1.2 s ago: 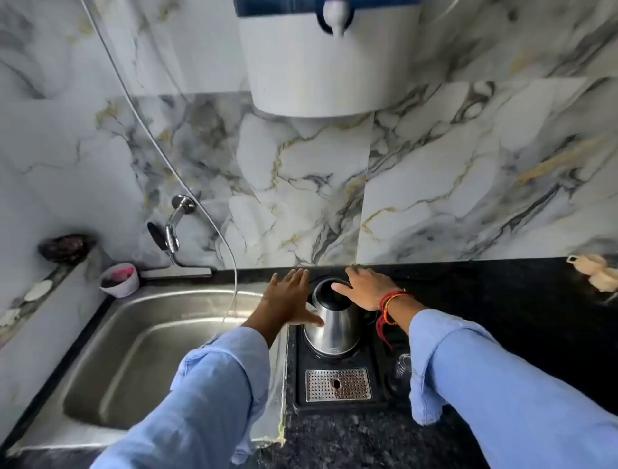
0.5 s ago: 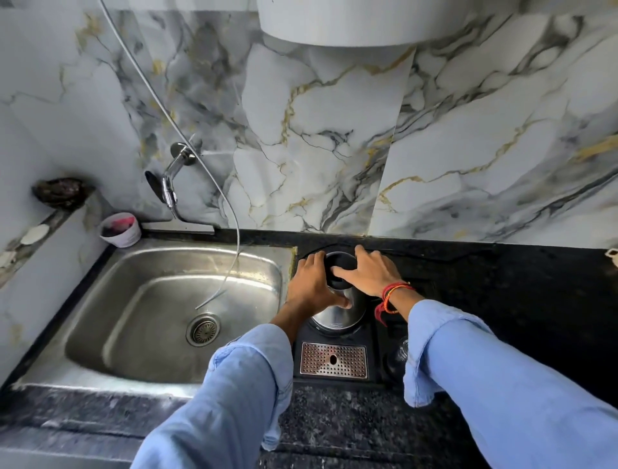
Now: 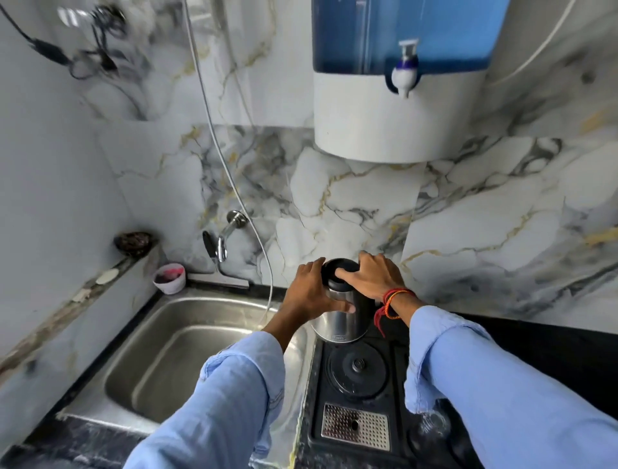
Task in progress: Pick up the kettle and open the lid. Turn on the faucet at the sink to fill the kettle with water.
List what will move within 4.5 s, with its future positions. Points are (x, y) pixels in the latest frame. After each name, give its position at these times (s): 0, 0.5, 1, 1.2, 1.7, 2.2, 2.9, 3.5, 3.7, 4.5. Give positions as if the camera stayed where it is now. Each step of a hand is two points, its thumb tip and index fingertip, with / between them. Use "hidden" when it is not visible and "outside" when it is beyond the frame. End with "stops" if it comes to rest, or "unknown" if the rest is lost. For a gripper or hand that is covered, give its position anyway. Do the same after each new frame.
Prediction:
steel electric kettle with black lid: (341, 304) (277, 302) (212, 298) (216, 300) (207, 289) (202, 282) stops
left hand: (356, 309)/(325, 259) (286, 301)/(268, 279) (213, 268)/(206, 269) (222, 252)/(210, 261) (224, 257)/(221, 261) (210, 264)/(206, 244) (210, 270)/(207, 249) (224, 249)/(224, 254) (228, 251)/(223, 256) (207, 245)/(209, 245)
right hand: (335, 270)/(359, 270) (300, 246)/(297, 256) (243, 259)/(244, 271) (251, 273)/(256, 273) (241, 253)/(244, 267) (235, 247)/(238, 261) (236, 243)/(240, 259) (236, 242)/(239, 257) (238, 242)/(241, 256) (231, 243)/(240, 266)

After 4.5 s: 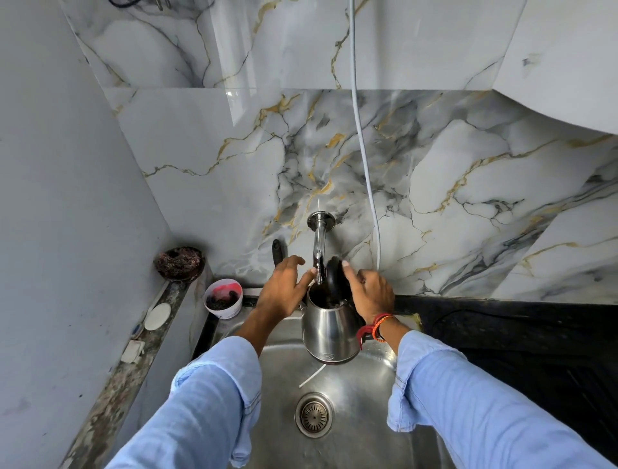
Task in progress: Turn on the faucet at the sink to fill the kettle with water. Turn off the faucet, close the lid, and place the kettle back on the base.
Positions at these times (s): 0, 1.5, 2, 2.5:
steel electric kettle with black lid: (330, 323) (400, 350) (541, 392) (579, 405)
left hand: (313, 268)/(304, 265) (419, 365)/(385, 288) (572, 411)/(513, 336) (607, 420)/(546, 346)
right hand: (347, 264)/(356, 291) (422, 296)/(444, 316) (550, 334)/(591, 356) (605, 396)/(582, 356)

